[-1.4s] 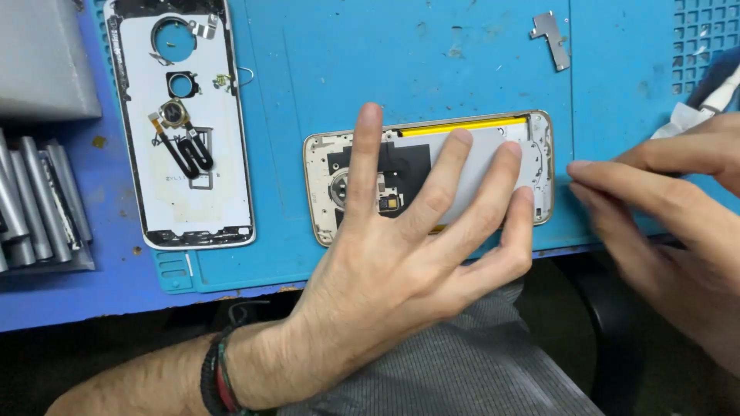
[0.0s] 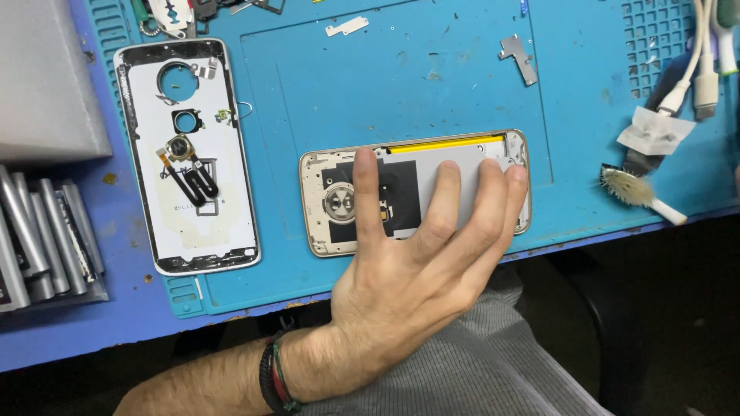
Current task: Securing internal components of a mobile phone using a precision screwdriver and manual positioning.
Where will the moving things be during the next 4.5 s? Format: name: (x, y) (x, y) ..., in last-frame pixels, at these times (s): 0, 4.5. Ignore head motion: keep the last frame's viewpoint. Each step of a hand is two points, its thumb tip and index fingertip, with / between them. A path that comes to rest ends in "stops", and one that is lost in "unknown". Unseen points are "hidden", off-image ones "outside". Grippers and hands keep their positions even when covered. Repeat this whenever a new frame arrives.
opened gold smartphone body: (415, 193) (403, 210)
left hand: (479, 197)/(515, 165) (517, 196)/(513, 213)
right hand: (715, 236)/(709, 220) (619, 177)/(628, 173)

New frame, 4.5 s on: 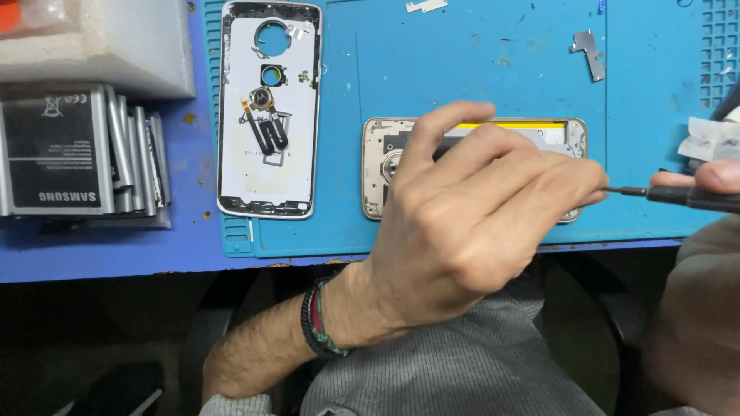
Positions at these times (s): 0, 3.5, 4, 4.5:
black precision screwdriver: (688, 196) hidden (670, 172) (679, 177)
left hand: (591, 169)/(581, 188) (268, 41)/(277, 76) (366, 112)/(360, 134) (513, 141)/(523, 176)

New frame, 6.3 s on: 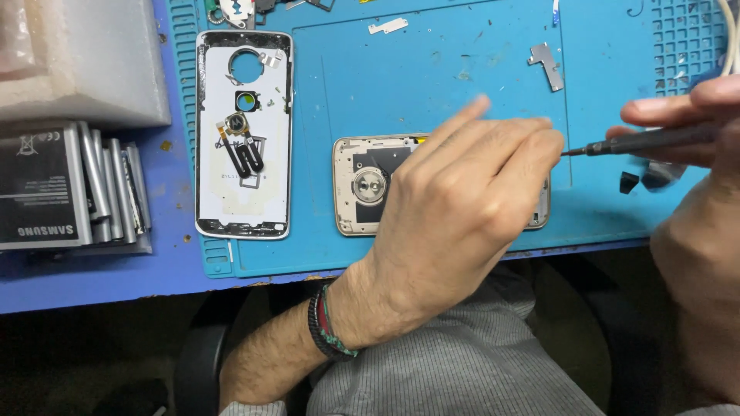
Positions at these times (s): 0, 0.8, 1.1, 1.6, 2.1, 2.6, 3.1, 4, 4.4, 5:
black precision screwdriver: (659, 141) (642, 136) (638, 141) (635, 147) (622, 140) (637, 129) (638, 145) (624, 143) stops
left hand: (509, 147)/(540, 164) (544, 185)/(520, 140) (528, 249)/(545, 209) (520, 246)/(533, 206) (521, 246)/(532, 204) (516, 249)/(534, 203) (521, 245)/(533, 202) (334, 165)/(342, 172) (240, 83)/(235, 109) (269, 99)/(263, 109)
right hand: outside/(688, 125) (684, 132)/(621, 108) (644, 143)/(636, 109) (665, 145)/(632, 154) (650, 137)/(623, 128) (663, 145)/(625, 134) (624, 117)/(603, 149) (630, 163)/(586, 138) (644, 177)/(610, 135) (662, 167)/(613, 133)

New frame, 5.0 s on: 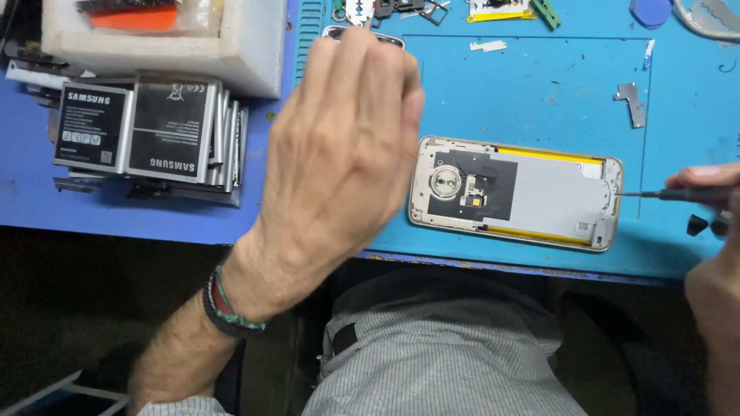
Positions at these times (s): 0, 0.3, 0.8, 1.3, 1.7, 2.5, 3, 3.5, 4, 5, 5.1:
black precision screwdriver: (700, 194) (663, 126) (639, 121) (615, 108) (582, 112) (605, 112) (588, 115) (573, 115) (581, 105) (586, 118) (556, 101)
left hand: (406, 86)/(398, 94) (520, 155)/(474, 171) (505, 138)/(485, 147) (503, 156)/(486, 147) (516, 166)/(484, 148) (447, 162)/(411, 165) (296, 83)/(310, 86) (318, 86)/(334, 105) (323, 92)/(341, 116) (350, 74)/(337, 85) (345, 95)/(338, 119)
right hand: (735, 219)/(687, 180) (653, 98)/(649, 94) (620, 95)/(617, 97) (538, 107)/(561, 119) (522, 125)/(615, 52) (569, 106)/(609, 92) (577, 122)/(558, 115) (572, 98)/(546, 95) (555, 89)/(546, 79) (540, 112)/(555, 120) (541, 121)/(580, 28)

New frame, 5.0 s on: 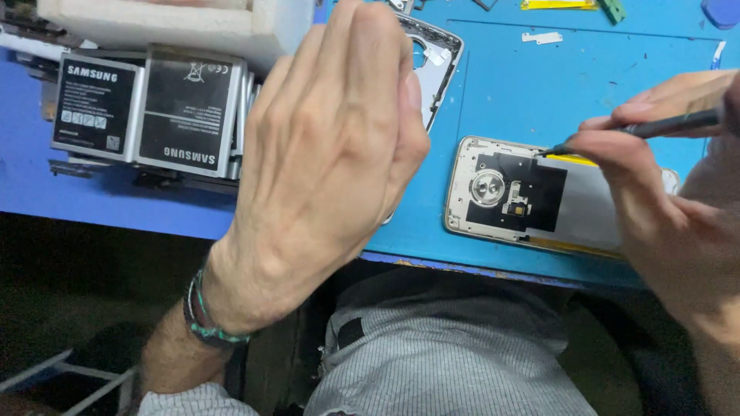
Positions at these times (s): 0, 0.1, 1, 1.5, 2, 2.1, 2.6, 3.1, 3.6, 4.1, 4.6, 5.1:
black precision screwdriver: (647, 129) (632, 112) (656, 131) (665, 202) (647, 241) (646, 247) (635, 244) (636, 251) (625, 229) (613, 220) (628, 257) (627, 253)
left hand: (401, 68)/(386, 80) (403, 95)/(387, 121) (513, 155)/(495, 184) (528, 187)/(527, 195) (495, 193)/(480, 239) (487, 191)/(476, 248) (483, 195)/(483, 230) (454, 193)/(443, 241) (464, 221)/(443, 277) (468, 226)/(446, 274) (465, 238)/(447, 288) (466, 250)/(450, 294)
right hand: (593, 118)/(610, 129) (606, 132)/(682, 32) (666, 105)/(634, 122) (715, 226)/(689, 217) (632, 220)/(617, 206) (623, 236)/(619, 214) (635, 226)/(587, 222) (624, 250)/(633, 232) (636, 212)/(546, 212) (644, 254)/(626, 158) (573, 259)/(600, 241) (588, 244)/(600, 222)

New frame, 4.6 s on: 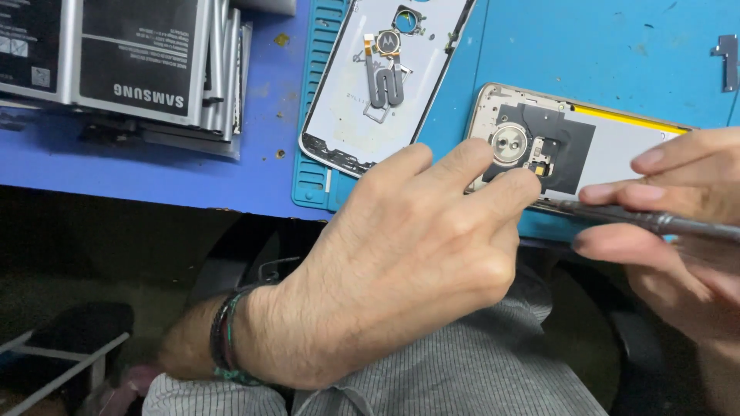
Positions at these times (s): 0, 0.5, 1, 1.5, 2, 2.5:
black precision screwdriver: (653, 221) (655, 216) (659, 206) (656, 230) (657, 206) (663, 206)
left hand: (484, 201)/(463, 257) (483, 215)/(465, 263) (482, 224)/(467, 263) (486, 213)/(473, 252) (484, 220)/(467, 266) (492, 222)/(482, 256)
right hand: (591, 224)/(622, 204) (613, 207)/(625, 183) (668, 209)/(610, 149) (579, 229)/(627, 200) (656, 210)/(612, 150) (579, 198)/(649, 184)

